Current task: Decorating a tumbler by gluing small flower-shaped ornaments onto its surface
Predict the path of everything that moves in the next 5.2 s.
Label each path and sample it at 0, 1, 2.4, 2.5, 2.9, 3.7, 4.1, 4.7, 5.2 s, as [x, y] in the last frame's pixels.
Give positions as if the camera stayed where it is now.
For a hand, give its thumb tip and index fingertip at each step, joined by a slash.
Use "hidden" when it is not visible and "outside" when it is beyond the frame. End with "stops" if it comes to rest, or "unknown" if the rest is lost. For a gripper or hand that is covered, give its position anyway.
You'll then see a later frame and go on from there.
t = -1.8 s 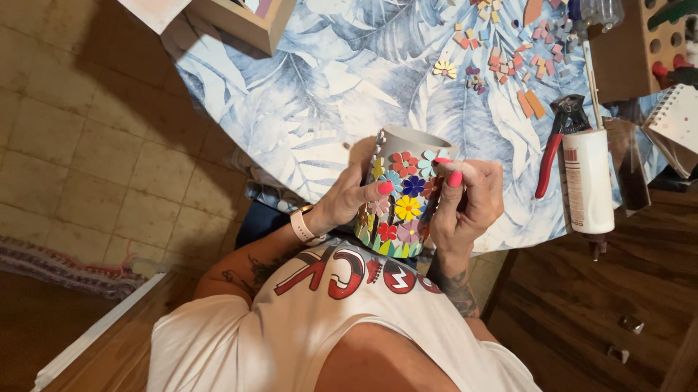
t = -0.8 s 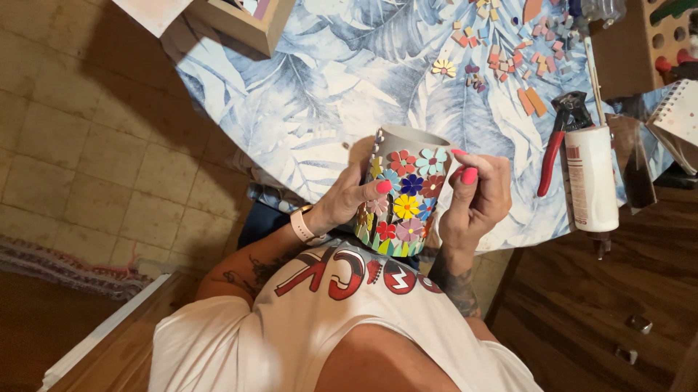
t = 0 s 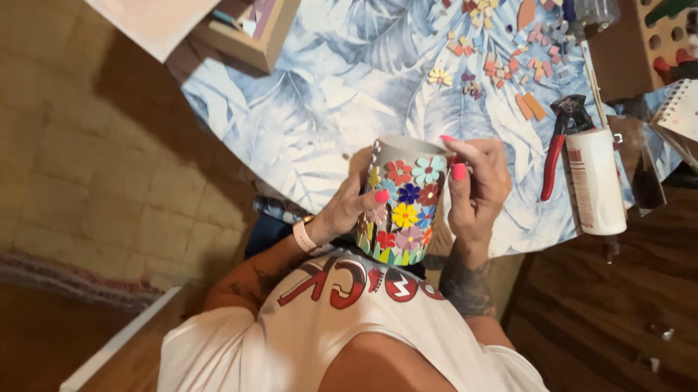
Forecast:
left hand: [396, 200]/[400, 147] [393, 190]/[394, 161] [397, 185]/[396, 148] [400, 191]/[396, 134] [390, 215]/[400, 153] [393, 200]/[397, 142] [387, 211]/[391, 147] stops
right hand: [458, 167]/[449, 139] [451, 165]/[441, 148] [472, 142]/[452, 143] [478, 146]/[455, 142] [468, 181]/[441, 153] [451, 190]/[435, 149] [458, 227]/[460, 189] [450, 196]/[434, 179] [445, 190]/[433, 177]

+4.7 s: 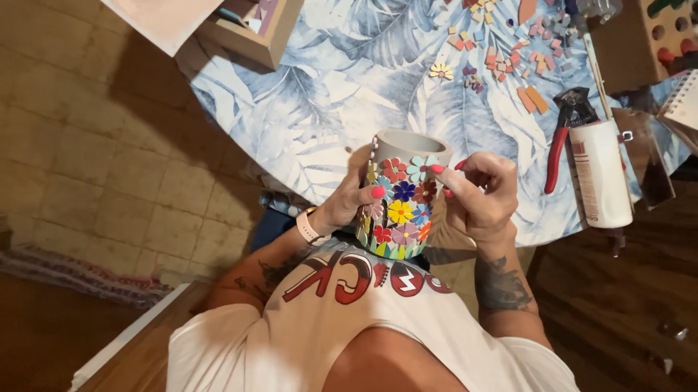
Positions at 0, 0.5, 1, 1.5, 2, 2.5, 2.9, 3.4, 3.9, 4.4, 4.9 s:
gray tumbler with colorful mosaic flowers: [402, 196] [401, 196] [402, 197] [404, 202] [406, 212] [416, 227] [422, 234] [412, 65] [392, 25] [372, 38] [365, 33]
left hand: [395, 204]/[395, 145] [393, 203]/[394, 141] [390, 205]/[395, 146] [385, 199]/[393, 152] [388, 203]/[397, 154] [379, 234]/[408, 193] [409, 268]/[414, 190] [415, 74]/[411, 30] [391, 25]/[391, 18] [394, 33]/[378, 43] [384, 38]/[362, 33]
right hand: [450, 183]/[435, 168] [446, 179]/[434, 167] [474, 191]/[461, 169] [499, 169]/[483, 168] [402, 249]/[418, 202] [413, 256]/[420, 208] [402, 282]/[426, 208] [399, 122]/[415, 50] [386, 84]/[381, 37] [368, 71]/[352, 50] [421, 96]/[432, 76]

